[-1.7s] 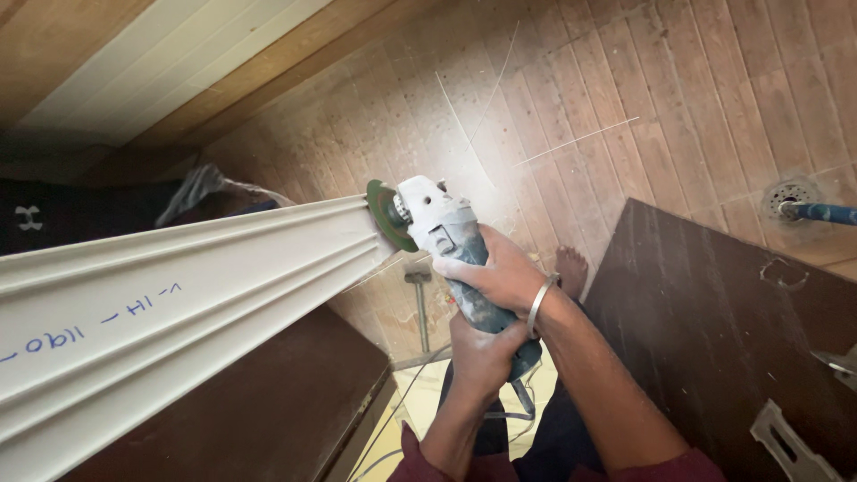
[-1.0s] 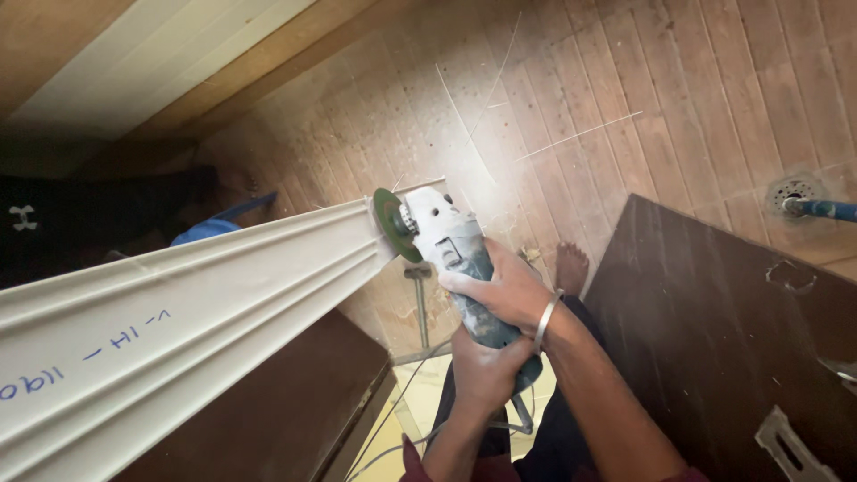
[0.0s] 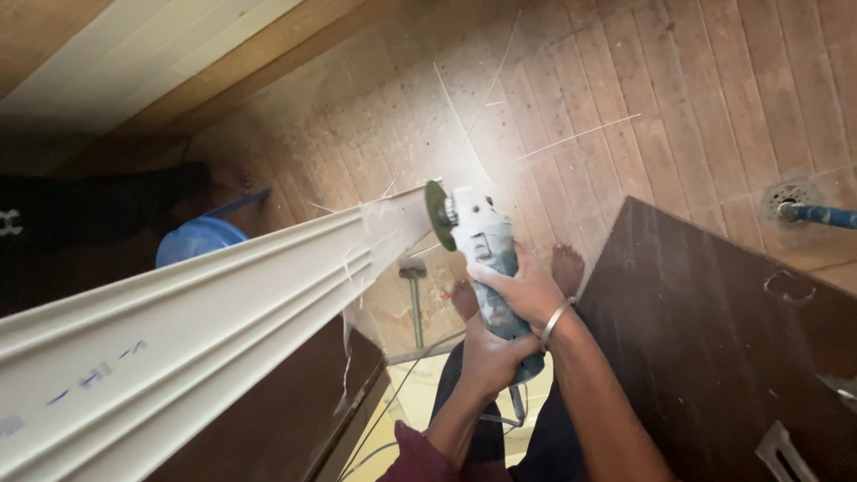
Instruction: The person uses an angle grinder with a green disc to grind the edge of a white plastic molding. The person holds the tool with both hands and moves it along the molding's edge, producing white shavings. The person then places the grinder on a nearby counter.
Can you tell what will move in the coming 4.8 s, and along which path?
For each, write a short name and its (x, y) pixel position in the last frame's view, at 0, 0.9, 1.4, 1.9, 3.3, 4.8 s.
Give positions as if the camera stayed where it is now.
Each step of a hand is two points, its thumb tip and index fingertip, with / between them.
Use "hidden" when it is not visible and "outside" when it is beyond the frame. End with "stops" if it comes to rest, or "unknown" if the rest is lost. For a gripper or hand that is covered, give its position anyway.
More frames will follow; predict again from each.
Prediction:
angle grinder: (490, 262) (488, 241) (482, 236) (477, 232) (471, 229) (465, 228)
left hand: (538, 337)/(531, 314) (528, 282)/(523, 272) (524, 276)/(520, 265) (518, 275)/(512, 263) (512, 271)/(506, 255) (510, 278)/(504, 262)
right hand: (475, 272)/(480, 251) (474, 241)/(484, 228) (468, 236)/(480, 225) (462, 232)/(475, 220) (454, 232)/(473, 218) (450, 233)/(468, 218)

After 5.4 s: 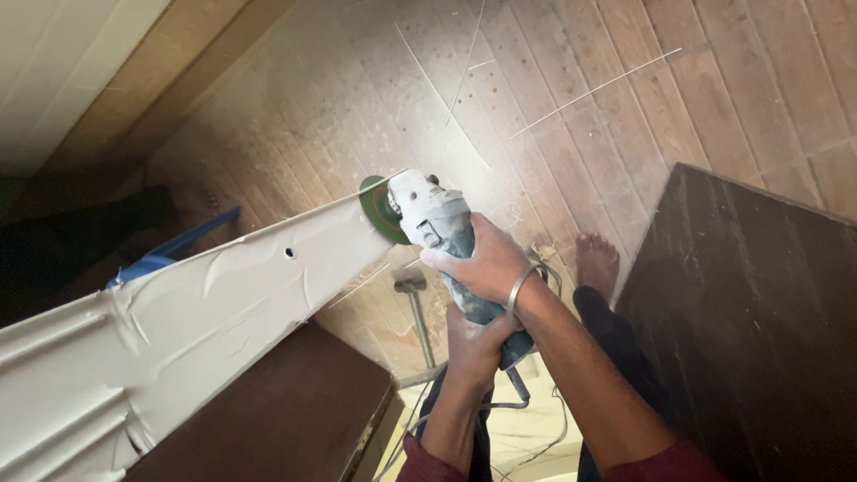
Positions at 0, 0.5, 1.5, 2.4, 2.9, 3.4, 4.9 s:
angle grinder: (449, 244) (446, 244) (439, 254) (429, 258) (425, 261) (419, 260) (407, 271)
left hand: (520, 312)/(512, 285) (518, 318)/(510, 288) (516, 329)/(508, 295) (507, 336)/(495, 302) (505, 343)/(495, 304) (500, 347)/(492, 305) (498, 366)/(495, 319)
right hand: (427, 258)/(456, 228) (424, 261)/(451, 228) (416, 272)/(448, 230) (404, 278)/(444, 236) (400, 282)/(438, 238) (395, 283)/(437, 238) (380, 295)/(425, 241)

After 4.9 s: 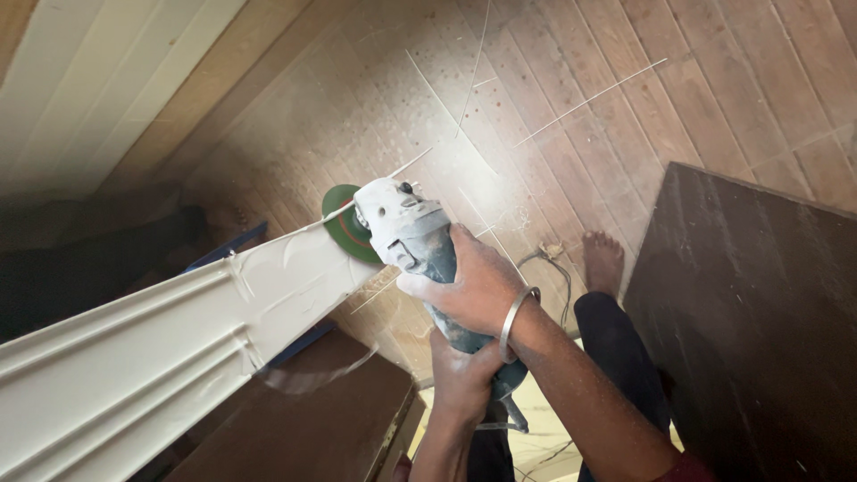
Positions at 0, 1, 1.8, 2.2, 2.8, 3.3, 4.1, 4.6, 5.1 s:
angle grinder: (428, 264) (421, 272) (461, 280) (428, 282) (427, 268) (441, 254) (453, 243) (456, 234) (460, 223)
left hand: (510, 340)/(506, 302) (502, 355)/(495, 317) (548, 392)/(535, 343) (528, 391)/(498, 321) (519, 363)/(514, 319) (518, 346)/(516, 308) (512, 316)/(511, 285) (511, 299)/(510, 277) (509, 287)/(508, 263)
right hand: (406, 284)/(442, 239) (393, 292)/(433, 240) (432, 305)/(481, 250) (403, 318)/(457, 262) (407, 298)/(459, 245) (421, 280)/(469, 237) (431, 260)/(477, 222) (436, 247)/(481, 214) (443, 239)/(486, 209)

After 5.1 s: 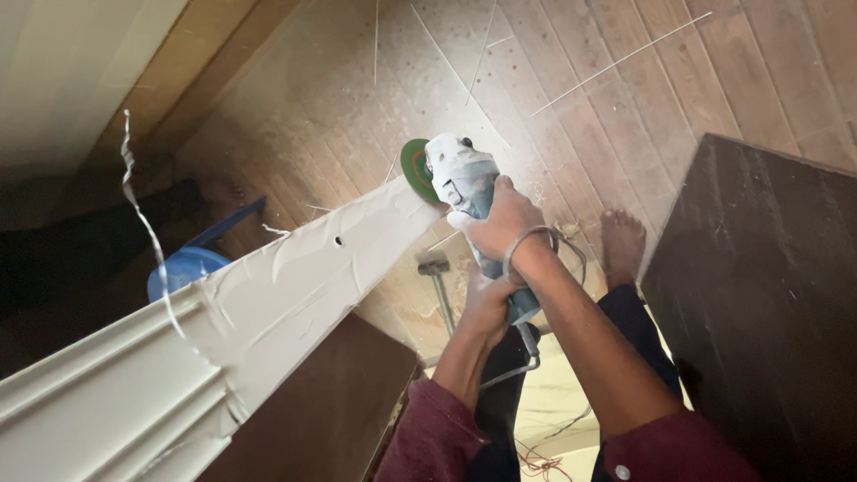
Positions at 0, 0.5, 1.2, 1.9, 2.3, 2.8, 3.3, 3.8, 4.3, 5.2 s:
angle grinder: (473, 204) (479, 196) (481, 188) (519, 237) (511, 214) (518, 215) (517, 220) (516, 226) (518, 231) (518, 242)
left hand: (526, 275)/(525, 247) (526, 257)/(528, 240) (524, 228)/(529, 218) (564, 295)/(557, 282) (569, 240)/(561, 233) (582, 237)/(569, 229) (581, 246)/(568, 237) (580, 254)/(567, 242) (581, 266)/(562, 249) (581, 278)/(568, 269)
right hand: (454, 221)/(501, 187) (456, 208)/(505, 177) (458, 196)/(504, 167) (494, 229)/(493, 222) (484, 208)/(485, 206) (490, 212)/(492, 213) (489, 217)/(490, 215) (489, 224)/(487, 221) (490, 229)/(490, 230) (490, 240)/(493, 241)

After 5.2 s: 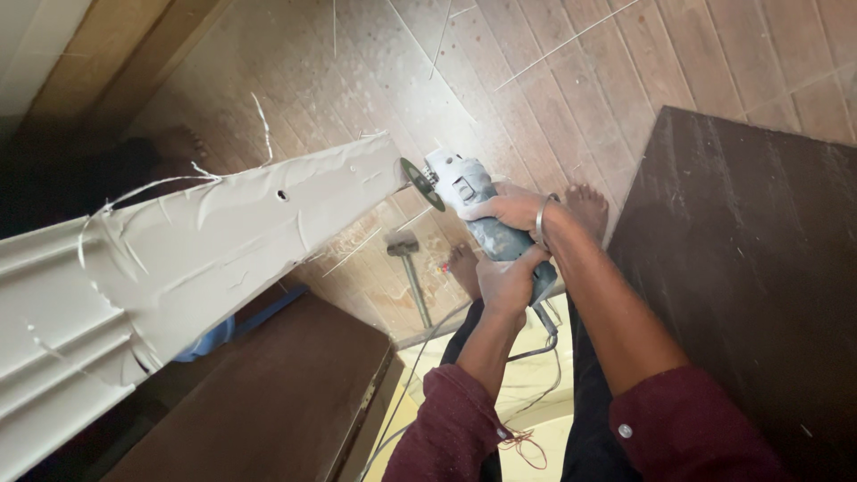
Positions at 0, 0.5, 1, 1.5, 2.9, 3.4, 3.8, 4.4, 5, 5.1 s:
angle grinder: (483, 214) (482, 222) (482, 235) (482, 243) (465, 174) (470, 177) (471, 181) (472, 192) (473, 200) (474, 203)
left hand: (545, 248)/(533, 240) (544, 259)/(534, 248) (538, 278)/(521, 261) (535, 289)/(522, 269) (526, 195)/(489, 200) (531, 197)/(494, 197) (534, 205)/(495, 204) (530, 219)/(494, 222) (529, 230)/(492, 229) (530, 232)/(492, 232)
right hand: (456, 213)/(459, 215) (458, 220)/(459, 221) (455, 232)/(452, 231) (455, 238)/(455, 240) (456, 198)/(457, 168) (459, 203)/(460, 170) (452, 209)/(455, 168) (454, 220)/(455, 186) (454, 228)/(458, 195) (455, 231)/(460, 195)

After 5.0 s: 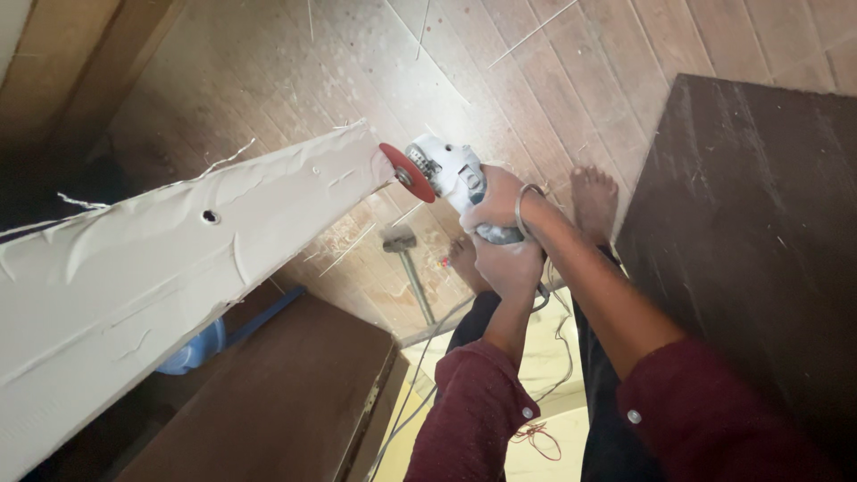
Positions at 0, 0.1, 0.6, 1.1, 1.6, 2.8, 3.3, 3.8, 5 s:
angle grinder: (469, 191) (470, 195) (471, 205) (469, 209) (468, 228) (395, 160) (387, 166) (486, 216) outside
left hand: (533, 221)/(491, 222) (534, 224)/(492, 224) (534, 236)/(497, 231) (527, 243)/(488, 235) (529, 267)/(495, 244) (562, 252)/(504, 209) (552, 257)/(501, 210) (559, 336)/(530, 294) outside
right hand: (448, 225)/(452, 187) (450, 228)/(454, 187) (455, 240)/(459, 200) (449, 246)/(454, 205) (452, 255)/(470, 209) (407, 230)/(436, 130) (398, 234)/(427, 137) (454, 237)/(506, 188) outside

